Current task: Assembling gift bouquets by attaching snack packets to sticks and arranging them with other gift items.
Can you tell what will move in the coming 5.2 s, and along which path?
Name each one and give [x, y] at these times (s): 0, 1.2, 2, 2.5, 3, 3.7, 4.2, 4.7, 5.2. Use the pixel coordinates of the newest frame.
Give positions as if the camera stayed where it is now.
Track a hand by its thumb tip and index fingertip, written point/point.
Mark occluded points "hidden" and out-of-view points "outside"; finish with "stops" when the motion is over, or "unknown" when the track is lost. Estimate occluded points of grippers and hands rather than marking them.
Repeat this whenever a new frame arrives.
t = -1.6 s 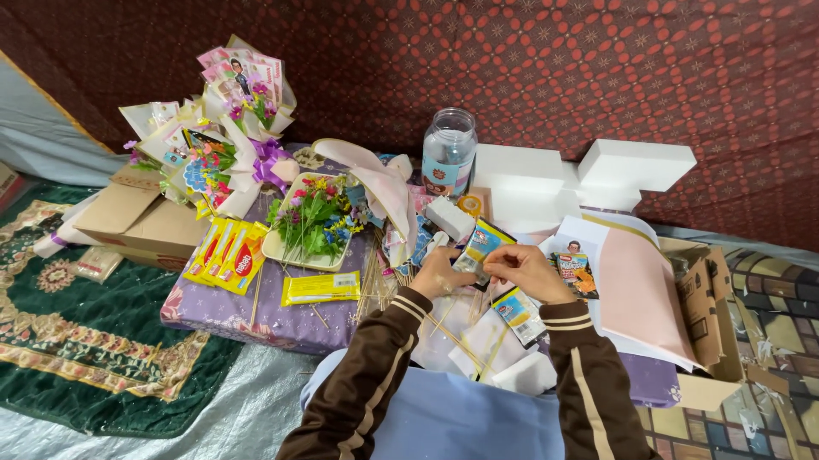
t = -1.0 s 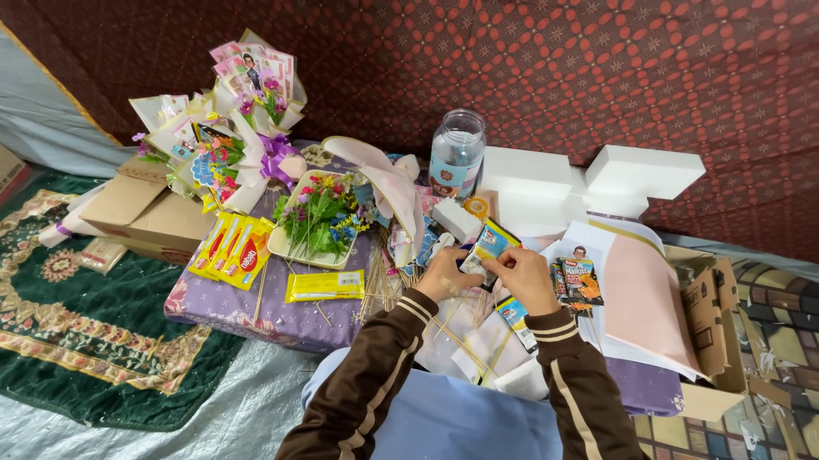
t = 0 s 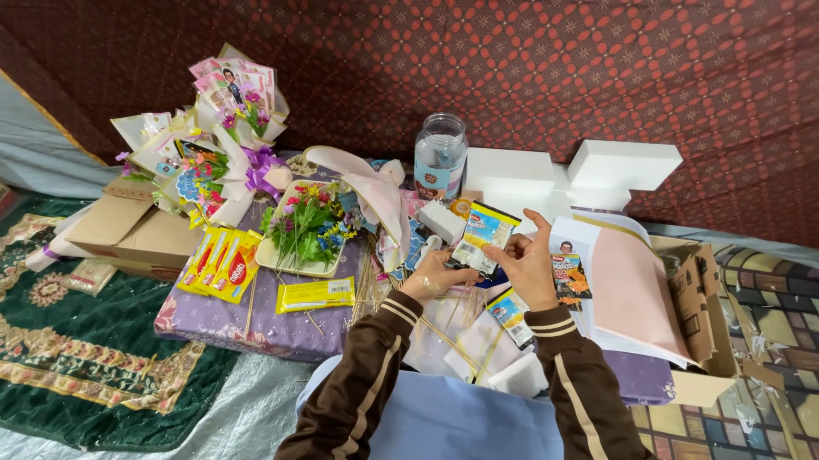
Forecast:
black and yellow snack packet on a stick: [485, 239] [481, 244] [479, 241] [472, 231] [484, 240] [488, 235] [483, 224] [476, 234] [467, 230]
left hand: [480, 275]/[471, 271] [470, 283]/[469, 266] [473, 278]/[471, 263] [468, 267]/[461, 265] [477, 283]/[468, 280] [476, 278]/[470, 268] [475, 254]/[471, 255] [477, 263]/[471, 256] [472, 264]/[470, 257]
right hand: [485, 249]/[525, 213] [501, 267]/[499, 273] [512, 282]/[510, 277] [517, 268]/[512, 243] [478, 270]/[469, 241] [470, 265]/[476, 239] [476, 252]/[523, 206] [476, 266]/[512, 204] [502, 243]/[504, 220]

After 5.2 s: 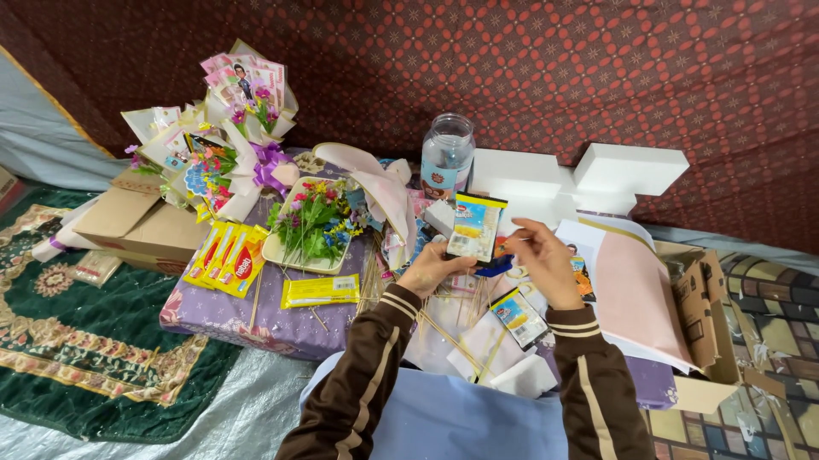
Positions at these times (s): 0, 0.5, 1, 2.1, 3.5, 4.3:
black and yellow snack packet on a stick: [475, 229] [486, 252] [483, 251] [467, 225] [466, 219] [442, 222]
left hand: [479, 262]/[478, 255] [470, 285]/[464, 282] [470, 285]/[467, 276] [475, 249]/[471, 247] [477, 243]/[475, 243] [473, 243]/[461, 243]
right hand: [510, 242]/[512, 220] [485, 275]/[485, 281] [507, 279]/[514, 288] [508, 265]/[537, 222] [481, 251]/[497, 212] [473, 256]/[493, 214]

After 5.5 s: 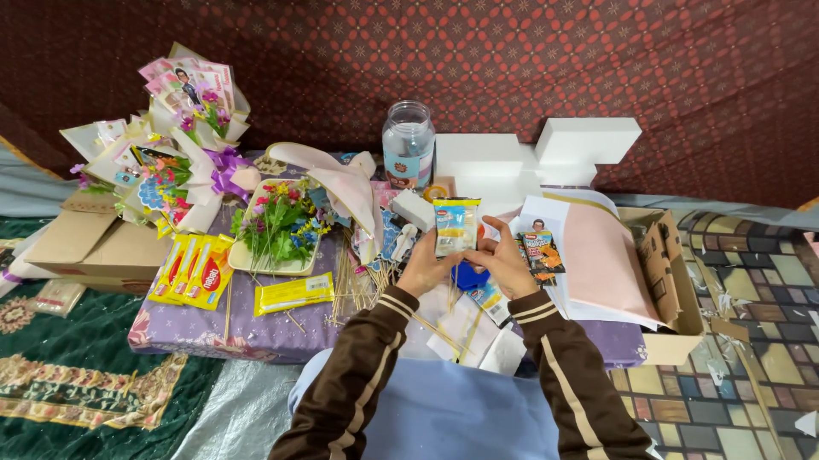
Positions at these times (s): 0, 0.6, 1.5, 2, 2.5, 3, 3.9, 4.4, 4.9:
black and yellow snack packet on a stick: [456, 227] [557, 227] [535, 258] stops
clear plastic jar with blue label: [408, 147] [408, 147] [401, 145] [400, 170] [408, 180] [406, 176] [401, 182] [406, 162] [395, 149]
bunch of small blue snack packets: hidden hidden hidden [390, 163] [390, 163] [408, 172] [377, 166] [454, 201] [456, 229]
left hand: [466, 255]/[455, 239] [445, 252]/[451, 247] [402, 250]/[385, 229] [387, 198]/[370, 184] [394, 204]/[386, 182] [406, 216]/[404, 194] [396, 211]/[392, 190] [395, 165]/[392, 160] [433, 246]/[422, 199]
right hand: [466, 255]/[485, 221] [558, 254]/[582, 218] [414, 187]/[412, 155] [410, 198]/[395, 189] [416, 212]/[406, 208] [411, 199]/[409, 194] [404, 208]/[391, 197] [470, 208]/[479, 200] [453, 244]/[466, 236]

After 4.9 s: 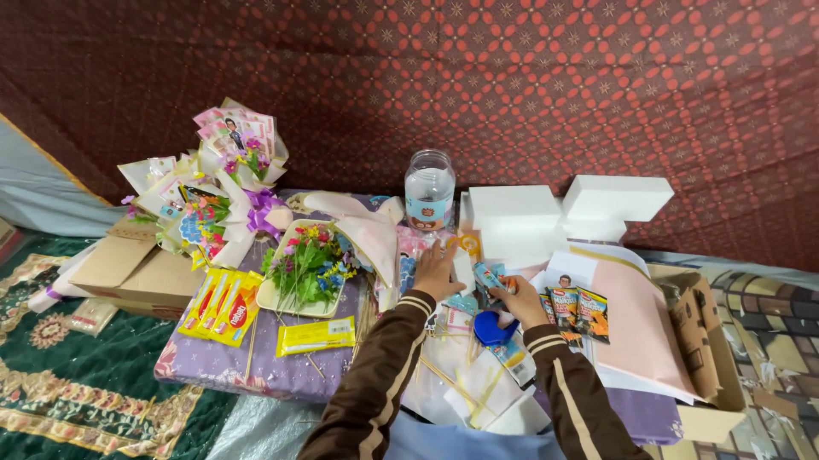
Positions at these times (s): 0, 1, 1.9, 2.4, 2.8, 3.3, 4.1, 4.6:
pink banknote in clear sleeve: [456, 319] [456, 319] [464, 308] [457, 318] [453, 318] [458, 320] [447, 337] [458, 323]
blue tape dispenser: [493, 328] [490, 324] [530, 321] stops
left hand: [464, 289]/[455, 242] [455, 332]/[449, 319] [453, 307]/[450, 308] [442, 317]/[438, 317] [439, 323]/[434, 323] [458, 332]/[454, 320] [458, 331]/[449, 317] [455, 314]/[445, 310]
right hand: [485, 289]/[498, 281] [478, 340]/[485, 310] [478, 318]/[486, 300] [466, 304]/[480, 319] [462, 298]/[469, 301] [463, 306]/[469, 288] [456, 302]/[458, 299] [467, 295]/[468, 290]

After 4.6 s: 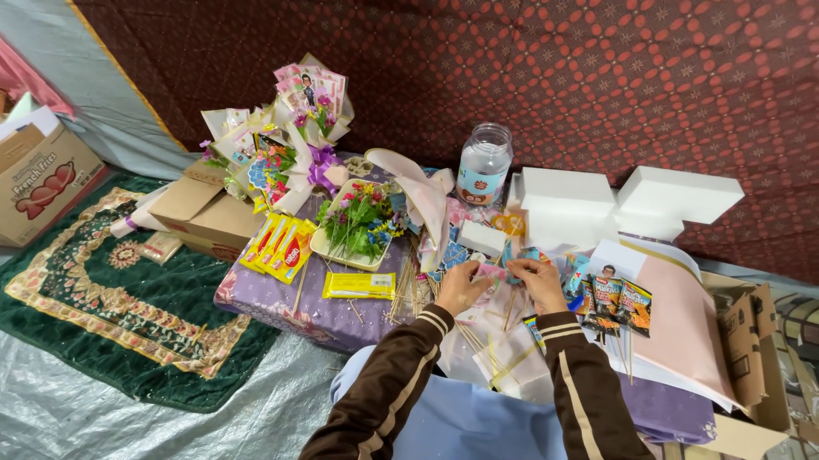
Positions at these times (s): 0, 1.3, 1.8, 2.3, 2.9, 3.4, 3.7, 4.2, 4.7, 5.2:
pink banknote in clear sleeve: [493, 291] [489, 292] [494, 266] [489, 254] stops
money bouquet with white flowers: [421, 194] [421, 194] [421, 194] [414, 194] [425, 143] [427, 132] stops
left hand: [491, 281]/[481, 278] [487, 289]/[486, 283] [466, 257]/[463, 255] [390, 194]/[358, 171] [394, 130]/[381, 127] [364, 132]/[369, 142] [386, 182]/[375, 170] [475, 223]/[473, 220] [459, 240]/[458, 235] [418, 231]/[420, 235]
right hand: [506, 264]/[508, 260] [486, 288]/[486, 250] [516, 274]/[532, 243] [427, 232]/[447, 187] [472, 108]/[502, 79] [466, 174]/[495, 160] [466, 184]/[471, 179] [494, 218]/[478, 215] [471, 241]/[480, 226] [466, 260]/[473, 250]

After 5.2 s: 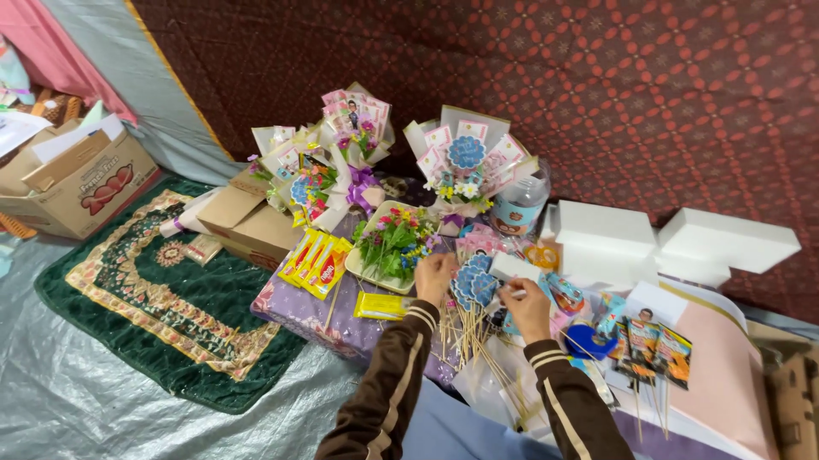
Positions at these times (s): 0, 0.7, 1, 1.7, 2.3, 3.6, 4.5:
snack bouquet with purple bow: [320, 188] [321, 189] [315, 183] [386, 133] [410, 145] stops
left hand: [455, 259]/[457, 263] [378, 195]/[362, 213] [375, 190]/[363, 199] [408, 195]/[396, 177] [415, 203]/[410, 189] [471, 214]/[435, 194] [470, 218]/[437, 177]
right hand: [501, 292]/[509, 283] [433, 238]/[428, 231] [407, 221]/[403, 212] [459, 233]/[457, 225] [471, 214]/[492, 204] [518, 202]/[524, 183] [547, 213]/[568, 179]

